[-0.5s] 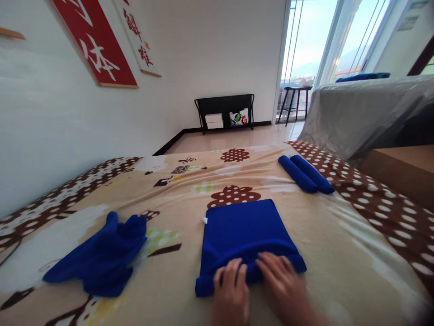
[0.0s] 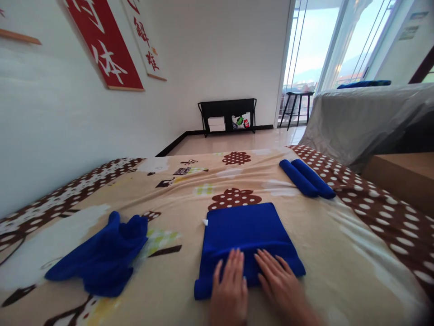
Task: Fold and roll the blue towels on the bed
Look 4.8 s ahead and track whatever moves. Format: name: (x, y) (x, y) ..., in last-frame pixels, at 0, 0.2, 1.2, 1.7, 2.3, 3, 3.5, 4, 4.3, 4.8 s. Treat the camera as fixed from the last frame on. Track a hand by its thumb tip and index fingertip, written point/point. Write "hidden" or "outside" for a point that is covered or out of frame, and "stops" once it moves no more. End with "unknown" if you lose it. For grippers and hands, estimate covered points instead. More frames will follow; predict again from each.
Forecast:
left hand: (239, 277)/(242, 255) (226, 274)/(229, 254) (204, 292)/(218, 275) (205, 281)/(215, 267) (228, 277)/(235, 259) (239, 270)/(241, 249) (212, 226)/(213, 223) (211, 213)/(210, 216) (221, 219)/(224, 208) (196, 251)/(203, 235)
right hand: (264, 275)/(257, 255) (276, 266)/(272, 245) (305, 278)/(289, 262) (294, 265)/(286, 259) (266, 271)/(258, 254) (262, 265)/(258, 246) (271, 219)/(267, 213) (268, 207)/(267, 208) (260, 217)/(255, 205) (291, 242)/(282, 224)

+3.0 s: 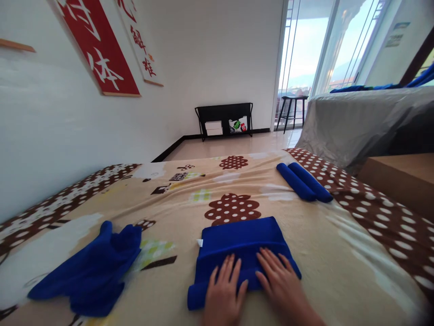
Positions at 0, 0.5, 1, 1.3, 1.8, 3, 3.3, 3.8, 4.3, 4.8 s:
blue towel: (242, 253) (242, 261) (244, 252) (244, 252) (245, 258) (243, 265) (243, 253) (244, 253) (243, 256) (246, 261)
left hand: (237, 283)/(239, 260) (209, 236)/(210, 232) (208, 222)/(206, 224) (218, 228)/(221, 216) (192, 264)/(199, 246) (199, 292)/(206, 275) (230, 287)/(239, 270) (241, 273)/(246, 256) (235, 260)/(242, 240) (215, 258)/(220, 240)
right hand: (261, 277)/(257, 256) (269, 227)/(265, 220) (266, 213)/(265, 215) (258, 224)/(253, 212) (290, 250)/(281, 232) (282, 285)/(275, 261) (251, 286)/(245, 266) (252, 273)/(249, 253) (247, 264)/(239, 245) (271, 248)/(268, 229)

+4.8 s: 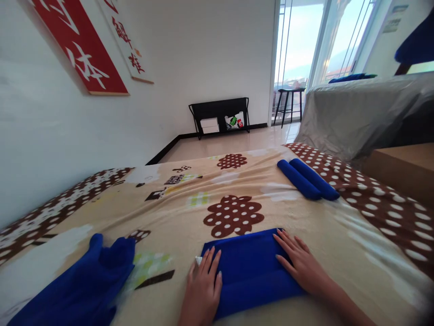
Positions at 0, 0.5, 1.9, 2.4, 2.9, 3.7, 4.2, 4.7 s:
blue towel: (251, 272) (248, 268) (248, 267) (242, 244) (239, 238) (273, 235) (276, 237) (301, 242)
right hand: (277, 256)/(273, 234) (304, 290)/(285, 274) (310, 292)/(285, 267) (268, 264)/(247, 243) (268, 242)/(256, 225) (287, 221)/(265, 195) (290, 230)/(275, 212) (327, 237)/(309, 213)

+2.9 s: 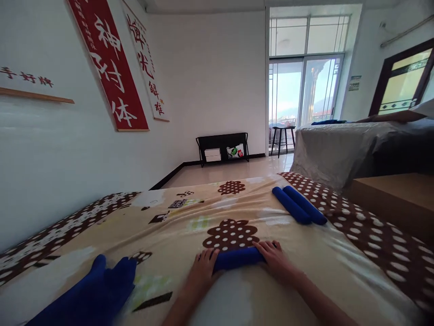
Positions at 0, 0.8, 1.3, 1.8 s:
blue towel: (237, 258) (262, 243) (267, 248) (287, 252)
left hand: (222, 267)/(221, 252) (271, 294)/(267, 283) (271, 289)/(266, 266) (291, 302)/(287, 277)
right hand: (264, 261)/(252, 244) (260, 215)/(249, 201) (266, 227)/(257, 215) (287, 230)/(278, 216)

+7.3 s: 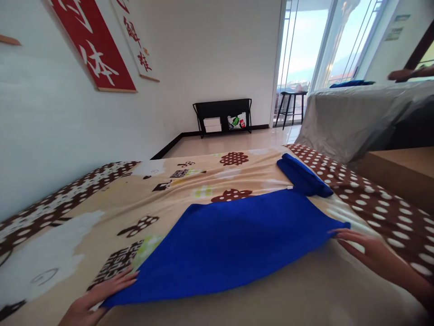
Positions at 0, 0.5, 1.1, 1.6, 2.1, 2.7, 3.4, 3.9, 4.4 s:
blue towel: (234, 243) (246, 258) (248, 245) (237, 244) (229, 242) (235, 253) (233, 253) (233, 250) (236, 253)
left hand: (122, 301)/(135, 284) (162, 242)/(164, 229) (184, 220)/(176, 220) (164, 212)/(159, 219) (160, 212)/(159, 213) (208, 220)/(209, 209) (148, 293)/(148, 265) (238, 253)/(240, 233) (141, 302)/(136, 277)
right hand: (342, 247)/(331, 241) (326, 210)/(320, 209) (303, 198)/(300, 197) (300, 194)/(299, 195) (291, 192)/(289, 187) (261, 211)/(258, 201) (328, 262)/(320, 242) (256, 259)/(248, 239) (339, 278)/(334, 252)

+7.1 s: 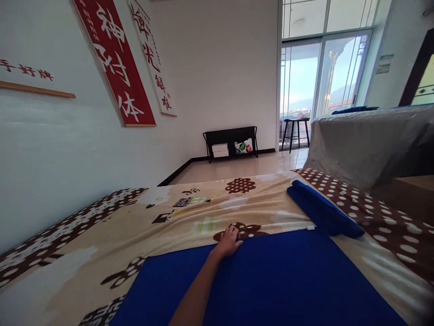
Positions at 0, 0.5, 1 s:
blue towel: (248, 283) (252, 286) (246, 309)
left hand: (243, 242)/(241, 235) (244, 240)/(241, 234) (232, 208)/(230, 205)

